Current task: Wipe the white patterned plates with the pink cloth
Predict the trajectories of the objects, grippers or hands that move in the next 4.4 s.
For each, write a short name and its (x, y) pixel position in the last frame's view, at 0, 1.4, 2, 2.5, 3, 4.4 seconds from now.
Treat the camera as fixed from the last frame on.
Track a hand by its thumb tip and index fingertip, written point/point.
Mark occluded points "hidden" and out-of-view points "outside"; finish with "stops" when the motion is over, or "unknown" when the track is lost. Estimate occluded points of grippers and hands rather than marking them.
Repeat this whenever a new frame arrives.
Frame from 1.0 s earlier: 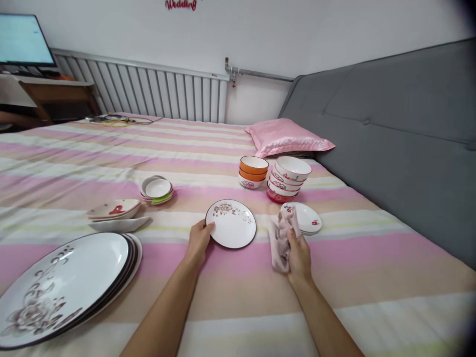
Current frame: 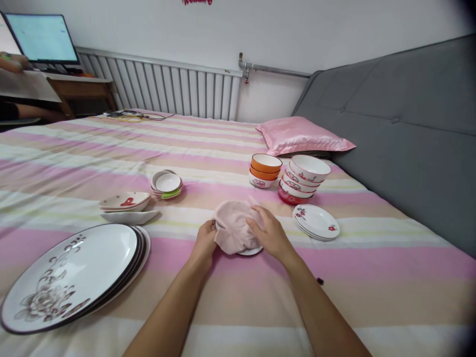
round white floral plate with dark rim: (240, 230) (250, 257) (229, 224) (233, 214) (244, 251) (244, 257)
pink cloth: (236, 226) (244, 239) (237, 225) (244, 223) (253, 241) (255, 254)
left hand: (229, 233)/(231, 226) (232, 243)/(236, 232) (210, 230)/(217, 219) (218, 234)/(216, 235) (234, 222)/(233, 213) (247, 231)/(244, 238)
right hand: (248, 220)/(248, 206) (249, 216)/(255, 214) (257, 213)/(254, 213) (259, 215)/(262, 208) (255, 217)/(253, 213) (246, 226)/(242, 210)

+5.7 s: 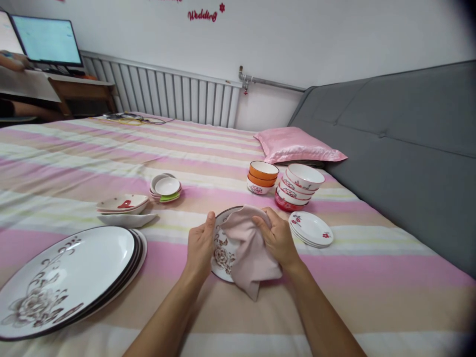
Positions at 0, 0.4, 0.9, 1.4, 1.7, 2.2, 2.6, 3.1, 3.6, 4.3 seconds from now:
round white floral plate with dark rim: (239, 247) (230, 230) (224, 221) (260, 225) (255, 259) (245, 244) (225, 223) (224, 218) (250, 237) (238, 233)
pink cloth: (251, 248) (240, 240) (238, 238) (283, 222) (274, 246) (261, 236) (243, 235) (243, 232) (272, 230) (256, 231)
left hand: (216, 213)/(219, 238) (194, 213)/(209, 218) (186, 222)/(202, 211) (217, 214)/(240, 214) (244, 230)/(247, 234) (217, 216)/(231, 228) (191, 216)/(205, 213) (188, 218)/(207, 208) (217, 214)/(234, 212) (211, 215)/(219, 214)
right hand: (256, 217)/(255, 220) (256, 216)/(255, 215) (245, 233)/(257, 220) (289, 201)/(282, 199) (266, 223)/(264, 228) (262, 215)/(258, 217) (253, 217)/(249, 214) (244, 226)/(238, 227) (271, 211)/(268, 220) (256, 214)/(254, 218)

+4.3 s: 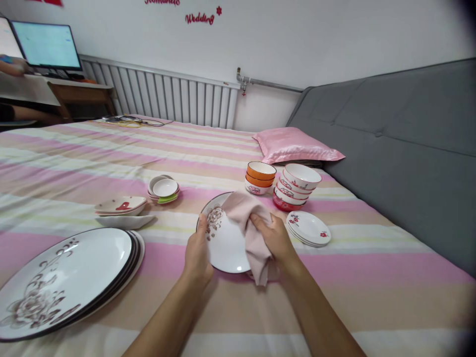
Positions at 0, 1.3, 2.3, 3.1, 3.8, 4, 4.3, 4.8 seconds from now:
round white floral plate with dark rim: (234, 233) (228, 237) (232, 232) (224, 233) (228, 233) (219, 227) (208, 221) (204, 220)
pink cloth: (252, 231) (229, 227) (242, 233) (239, 208) (251, 223) (247, 224) (234, 239) hidden
left hand: (207, 215)/(216, 214) (206, 222)/(217, 221) (206, 224)/(220, 220) (200, 217)/(215, 213) (201, 219)/(214, 215) (191, 217)/(205, 210) (174, 218)/(192, 207) (168, 219)/(185, 207)
right hand: (252, 214)/(250, 218) (228, 242)/(220, 233) (213, 257)/(207, 228) (235, 232)/(231, 211) (254, 216)/(250, 211) (248, 218)/(248, 212) (229, 227)/(229, 221) unknown

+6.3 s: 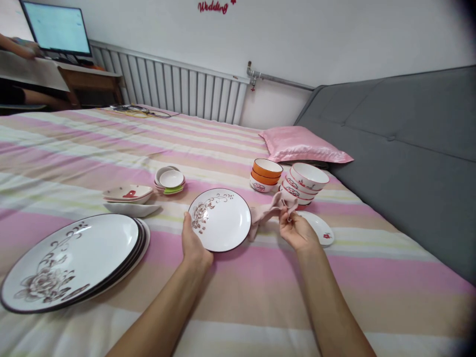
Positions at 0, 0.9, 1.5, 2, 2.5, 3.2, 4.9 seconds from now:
round white floral plate with dark rim: (219, 220) (219, 221) (220, 220) (219, 220) (234, 232) (230, 231) (234, 230)
pink cloth: (272, 211) (318, 224) (312, 229) (307, 233) (264, 236) (243, 229) (237, 217)
left hand: (188, 212)/(203, 207) (189, 213)/(201, 208) (189, 213)/(201, 208) (190, 213)/(202, 208) (211, 215)/(223, 212) (207, 210)/(219, 208) (218, 220)/(214, 215)
right hand: (284, 209)/(287, 199) (347, 206)/(354, 216) unknown

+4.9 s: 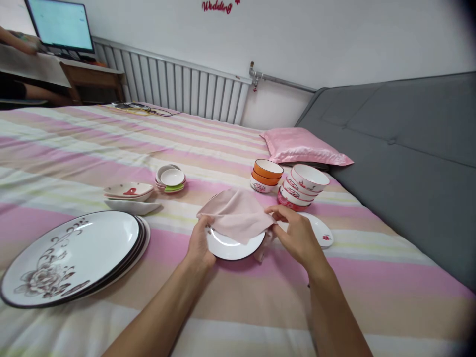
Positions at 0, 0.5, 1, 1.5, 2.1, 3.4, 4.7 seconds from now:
round white floral plate with dark rim: (234, 229) (220, 219) (225, 220) (237, 227) (236, 237) (240, 238) (242, 253)
pink cloth: (237, 216) (233, 222) (235, 221) (246, 227) (244, 237) (242, 235) (247, 256)
left hand: (218, 219)/(214, 213) (210, 209)/(209, 206) (216, 213)/(214, 209) (228, 214)/(229, 211) (230, 217)/(224, 211) (218, 221)/(218, 220) (232, 217)/(240, 225)
right hand: (274, 222)/(266, 212) (273, 268)/(262, 265) (250, 221)/(255, 208) (262, 208)/(261, 205) (251, 216)/(250, 212) (257, 212)/(254, 210) (259, 215)/(263, 224)

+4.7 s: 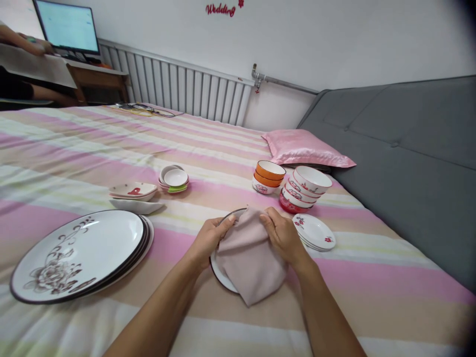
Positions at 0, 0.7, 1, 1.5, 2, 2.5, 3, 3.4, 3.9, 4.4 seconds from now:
round white floral plate with dark rim: (245, 253) (239, 229) (233, 225) (242, 219) (253, 251) (244, 255) (239, 236) (235, 227) (228, 219) (253, 240)
pink cloth: (251, 256) (245, 241) (242, 242) (251, 239) (272, 252) (259, 255) (250, 245) (249, 240) (244, 238) (274, 246)
left hand: (236, 217)/(243, 225) (220, 207)/(228, 209) (211, 208)/(219, 206) (230, 221)/(231, 215) (237, 218)/(246, 222) (237, 219)/(235, 237) unknown
right hand: (262, 216)/(266, 225) (269, 210)/(269, 223) (262, 215)/(261, 224) (270, 212)/(263, 214) (270, 216)/(273, 225) (253, 223)/(259, 228) (257, 213)/(259, 221) (262, 213)/(262, 222) (257, 219)/(259, 226) (274, 209)/(272, 214)

